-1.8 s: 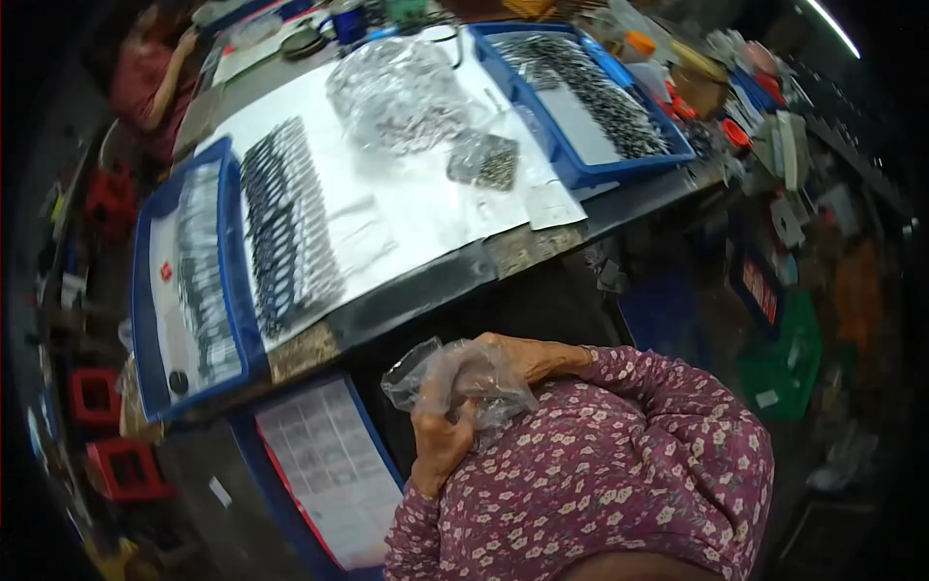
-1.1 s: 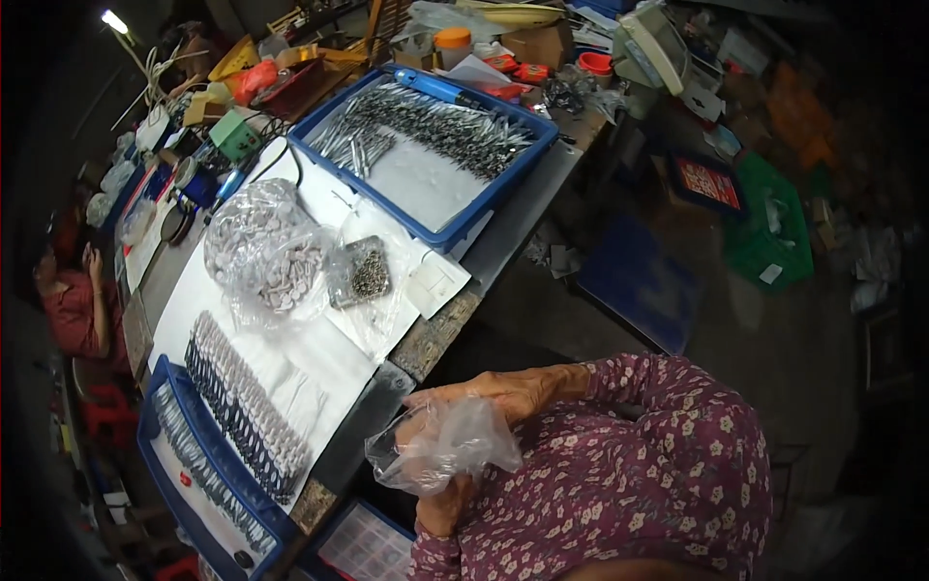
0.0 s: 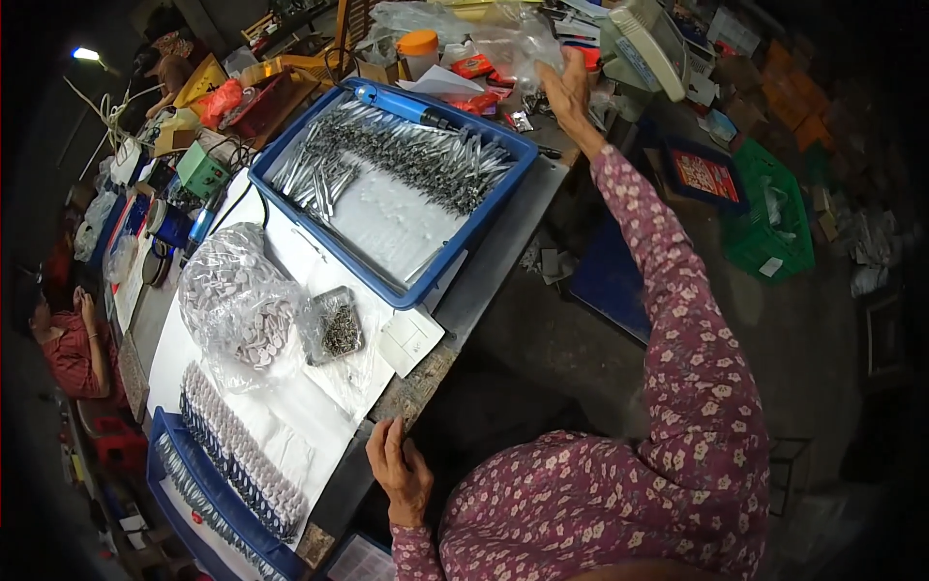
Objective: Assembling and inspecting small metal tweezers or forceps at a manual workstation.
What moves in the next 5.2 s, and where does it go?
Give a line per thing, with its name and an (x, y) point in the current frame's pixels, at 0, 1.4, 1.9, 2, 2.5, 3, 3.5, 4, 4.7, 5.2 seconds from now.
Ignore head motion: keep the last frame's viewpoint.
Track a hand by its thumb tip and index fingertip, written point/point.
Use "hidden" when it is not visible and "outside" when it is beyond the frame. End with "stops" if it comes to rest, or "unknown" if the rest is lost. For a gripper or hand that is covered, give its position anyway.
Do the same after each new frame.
clear plastic bag: (508, 44) (326, 351) (277, 461) (281, 473) (327, 498) (335, 557) outside stops
folded white paper: (440, 83) (440, 83) (435, 79) (433, 74) (386, 83) (310, 342) (343, 473) (332, 516) (348, 504) (348, 502)
left hand: (404, 445)/(398, 420) (317, 428)/(288, 417) (253, 490)/(240, 490) (275, 506)/(260, 507) (291, 560)/(288, 555) (312, 558)/(308, 547) (292, 564)/(261, 566) (346, 562)/(320, 542) (329, 558)/(328, 539) (323, 558)/(325, 537)
right hand: (537, 64)/(561, 49) (433, 341)/(362, 292) (453, 85)/(452, 75) (441, 81)/(447, 79) (400, 105)/(393, 95) (307, 452)/(287, 434) (330, 530)/(318, 527) (344, 553)/(331, 557) (328, 539)/(316, 519) (323, 536)/(323, 526)

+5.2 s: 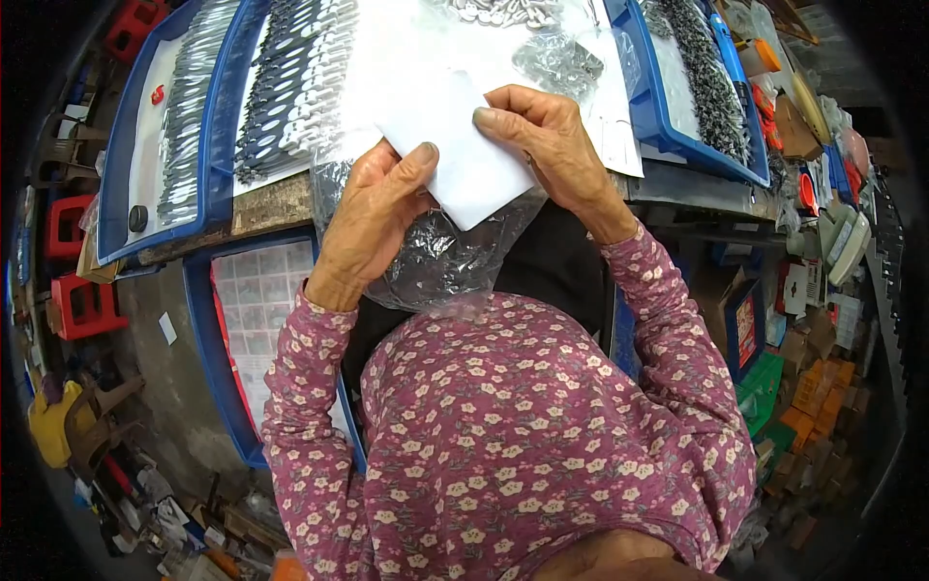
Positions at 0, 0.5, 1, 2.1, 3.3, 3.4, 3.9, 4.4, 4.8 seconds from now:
clear plastic bag: (433, 247) (433, 247) (473, 145) (438, 279) (556, 276) (592, 264) (627, 189) (693, 172) (729, 187)
folded white paper: (457, 150) (553, 58) (638, 25) (533, 138) (382, 205) (424, 207) (532, 170) (718, 178) (686, 206)
left hand: (427, 145)/(443, 132) (435, 37)/(440, 38) (482, 13)/(480, 4) (513, 51)/(487, 25) (686, 209)/(686, 191) (694, 234)/(725, 213) (443, 189)/(421, 170) (548, 220)/(494, 132) (574, 169)/(566, 132)
right hand: (482, 121)/(469, 116) (582, 57)/(565, 48) (670, 36)/(657, 31) (554, 85)/(557, 56) (557, 190)/(527, 174) (562, 192)/(543, 181) (590, 163)/(582, 173) (717, 248)/(683, 249) (761, 249)/(737, 258)

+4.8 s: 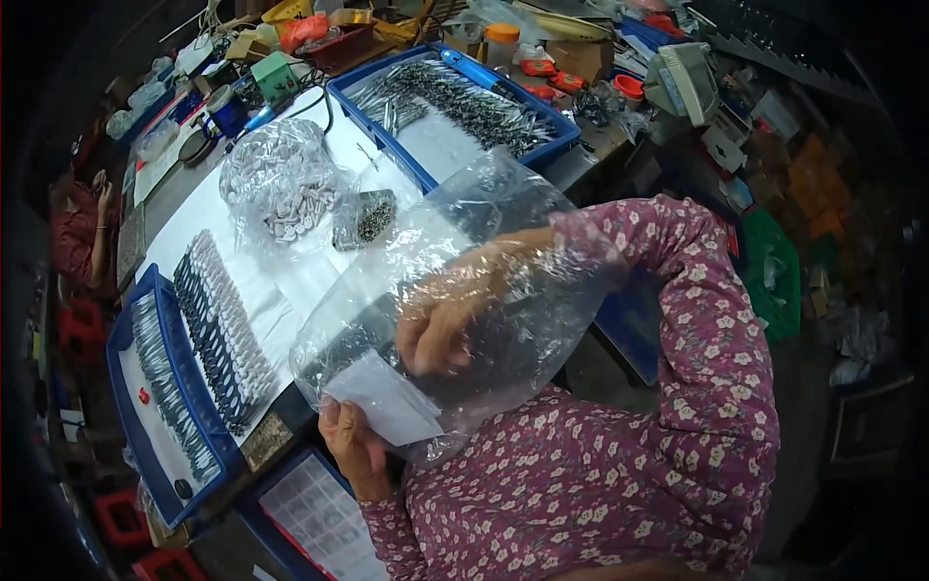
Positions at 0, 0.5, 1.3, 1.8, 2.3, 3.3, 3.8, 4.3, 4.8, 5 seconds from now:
clear plastic bag: (450, 305) (361, 277) (360, 232) (378, 227) (590, 13) (527, 50) (524, 56) (528, 59) (527, 72) (527, 72)
folded white paper: (382, 398) (316, 379) (341, 341) (410, 290) (595, 4) hidden hidden hidden hidden hidden
left hand: (346, 406)/(339, 378) (266, 395)/(270, 366) (305, 357)/(297, 337) (377, 306)/(345, 260) (391, 275)/(349, 239) (374, 283)/(353, 262) (359, 277)/(346, 262) (343, 288)/(333, 275) (326, 307)/(320, 287) (324, 320)/(318, 300)
right hand: (437, 379)/(453, 381) (552, 171)/(526, 196) (485, 278)/(442, 198) (506, 172)/(458, 168) (627, 3)/outside (508, 50)/(510, 34) (493, 47)/(487, 41) (490, 39)/(495, 48) (462, 45)/(465, 17) (417, 72)/(411, 66)

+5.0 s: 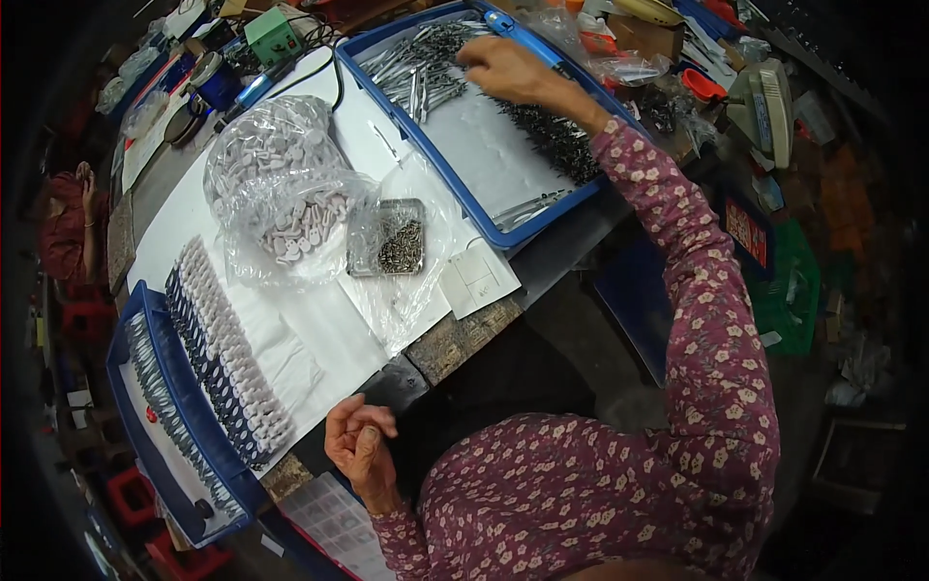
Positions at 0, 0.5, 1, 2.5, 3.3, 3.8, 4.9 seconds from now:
pointed silver metal leg: hidden hidden hidden (185, 543) (292, 551) (336, 539) (369, 506)
metal leg with dark clamp tip: hidden hidden hidden (382, 251) (292, 506) (323, 491) (372, 495)
left hand: (370, 432)/(357, 397) (354, 484)/(351, 460) (335, 553)/(329, 536) (207, 556)/(201, 552) (275, 556)/(271, 545) (303, 520)/(312, 508) (344, 484)/(349, 483)
right hand: (472, 66)/(463, 54) (416, 129)/(402, 120) (383, 179)/(359, 176) (371, 232)/(366, 220) (293, 511)/(285, 500) (332, 501)/(331, 493) (361, 493)/(342, 467)

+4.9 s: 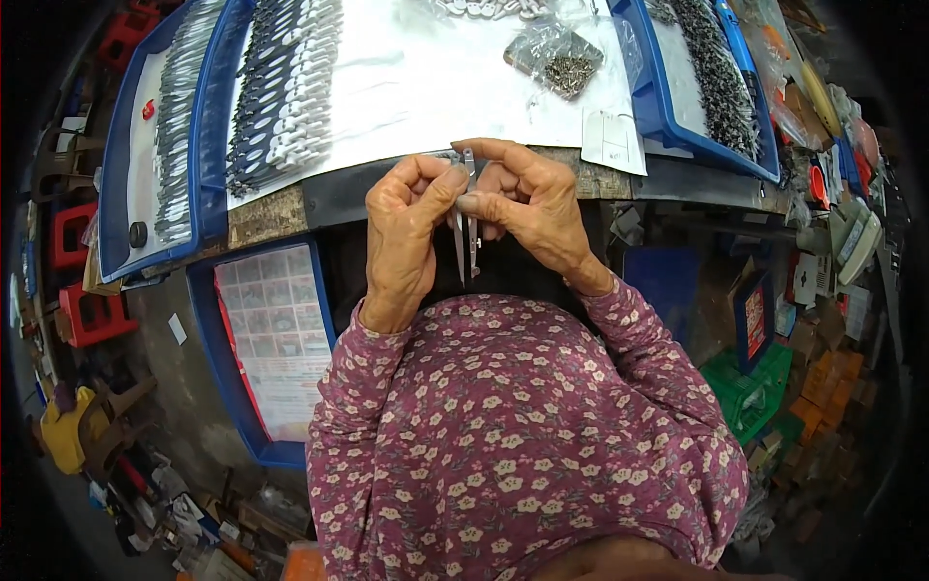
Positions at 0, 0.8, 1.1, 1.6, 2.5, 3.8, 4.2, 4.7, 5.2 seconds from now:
pointed silver metal leg: (459, 232) (456, 229) (462, 226) (487, 219) (486, 182) (436, 166) (434, 161) (441, 169) (442, 184)
metal leg with dark clamp tip: (473, 218) (465, 226) (469, 226) (492, 224) (494, 178) (443, 162) (440, 157) (447, 165) (448, 182)
white plastic cap with stem: hidden hidden hidden hidden hidden (493, 34) (474, 123) (479, 147) (470, 169)
left hand: (457, 168)/(456, 177) (452, 169)/(453, 178) (468, 169)/(468, 179) (507, 173)/(505, 181) (491, 187)/(482, 176) (440, 174)/(431, 164) (434, 170)/(423, 163) (440, 177)/(432, 172) (445, 193)/(435, 187)
right hand: (465, 201)/(460, 151) (458, 199)/(449, 155) (480, 173)/(458, 153) (515, 165)/(502, 161) outside (521, 25)/(508, 23) (502, 97)/(487, 105) (508, 127)/(489, 130) (501, 151)/(484, 152)

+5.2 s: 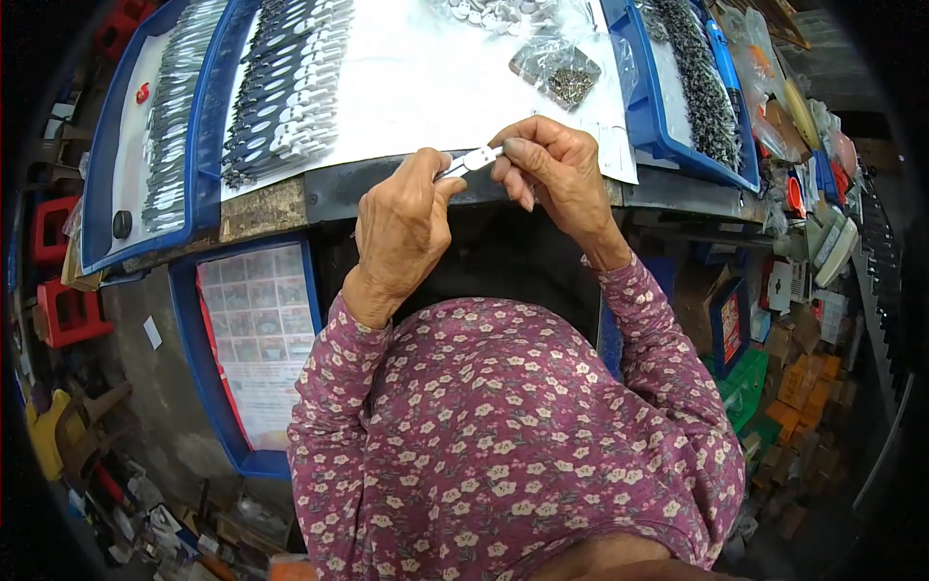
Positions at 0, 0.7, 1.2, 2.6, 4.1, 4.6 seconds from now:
pointed silver metal leg: (451, 171) (467, 260) (485, 314) (496, 301) hidden hidden
metal leg with dark clamp tip: (457, 170) (470, 260) (488, 314) (499, 302) hidden hidden
white plastic cap with stem: (480, 158) (487, 255) (500, 312) (509, 299) (520, 180) (508, 128)
left hand: (454, 180)/(444, 173) (473, 266)/(471, 251) (496, 319)/(490, 308) (503, 306)/(498, 299) (508, 197)/(511, 190) (497, 137)/(498, 134)
right hand: (513, 142)/(494, 143) (496, 268)/(489, 253) (506, 319)/(504, 309) (518, 308)/(512, 293) (598, 76)/(597, 74) (559, 109)/(552, 104)

